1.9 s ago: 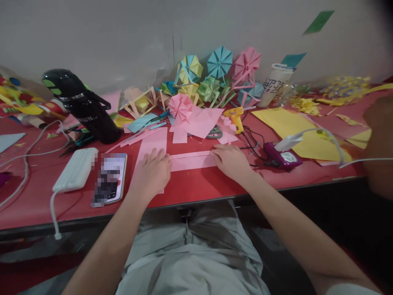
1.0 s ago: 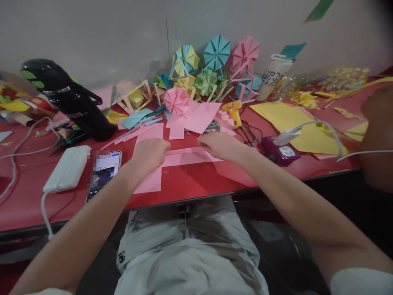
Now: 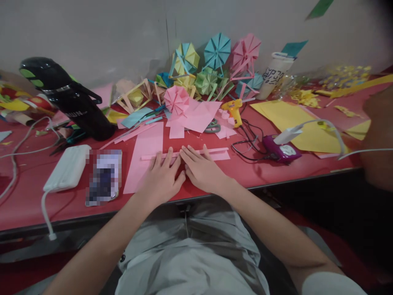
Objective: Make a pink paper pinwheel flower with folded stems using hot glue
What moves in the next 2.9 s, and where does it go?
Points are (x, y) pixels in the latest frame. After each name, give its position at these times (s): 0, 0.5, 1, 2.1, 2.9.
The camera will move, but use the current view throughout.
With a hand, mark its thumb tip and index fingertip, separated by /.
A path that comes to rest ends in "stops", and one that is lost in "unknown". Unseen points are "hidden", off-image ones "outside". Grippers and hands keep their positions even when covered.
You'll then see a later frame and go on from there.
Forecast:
left hand: (182, 172)/(180, 155) (173, 173)/(171, 155) (167, 160)/(170, 163) (179, 173)/(177, 159) (169, 174)/(163, 158)
right hand: (188, 166)/(180, 152) (209, 162)/(203, 149) (213, 151)/(209, 154) (198, 167)/(195, 156) (212, 165)/(204, 153)

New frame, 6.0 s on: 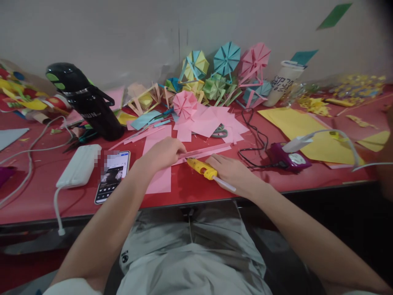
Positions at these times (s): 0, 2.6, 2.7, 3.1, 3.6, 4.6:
yellow hot glue gun: (203, 169) hidden (231, 141) (244, 137) (238, 145) (173, 178)

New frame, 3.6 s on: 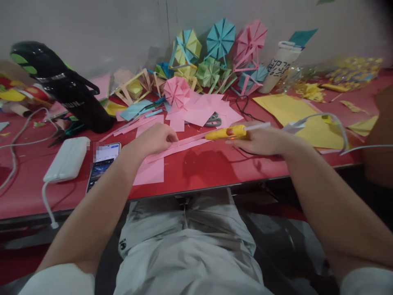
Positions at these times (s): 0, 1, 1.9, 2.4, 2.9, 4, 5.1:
yellow hot glue gun: (230, 133) (164, 168) (192, 156) (248, 100) (238, 105) stops
left hand: (167, 144)/(177, 145) (169, 144)/(176, 145) (167, 144)/(176, 144) (164, 143)/(174, 145) (165, 142)/(173, 143) (157, 142)/(167, 145) (176, 156)/(175, 147)
right hand: (228, 140)/(228, 140) (176, 166)/(172, 164) (202, 157)/(199, 155) (235, 111)/(237, 109) (233, 113)/(242, 107) (216, 133)/(212, 138) (200, 152)/(196, 147)

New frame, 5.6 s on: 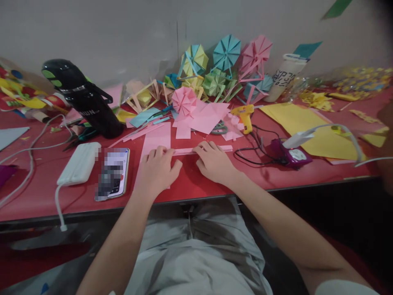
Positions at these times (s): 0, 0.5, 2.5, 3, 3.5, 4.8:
right hand: (200, 158)/(194, 153) (205, 150)/(199, 153) (209, 145)/(201, 151) (223, 143)/(216, 151) (217, 143)/(212, 152) (220, 146)/(212, 150)

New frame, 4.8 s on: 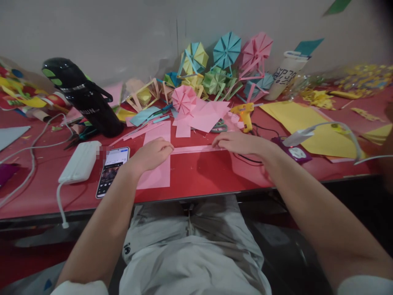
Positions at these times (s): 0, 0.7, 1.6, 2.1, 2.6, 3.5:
left hand: (170, 147)/(174, 155) (175, 148)/(178, 155) (182, 148)/(186, 154) (167, 147)/(171, 153) (177, 147)/(180, 155) (174, 148)/(178, 154)
right hand: (219, 145)/(212, 149) (215, 145)/(210, 149) (206, 145)/(199, 150) (221, 143)/(214, 148) (208, 145)/(204, 151) (213, 145)/(206, 149)

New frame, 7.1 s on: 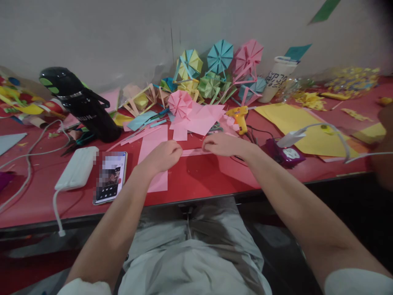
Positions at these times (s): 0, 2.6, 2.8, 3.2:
left hand: (179, 150)/(181, 158) (156, 150)/(160, 158) (155, 150)/(159, 156) (178, 151)/(183, 150)
right hand: (206, 147)/(206, 153) (220, 146)/(218, 153) (219, 144)/(216, 148) (205, 149)/(202, 150)

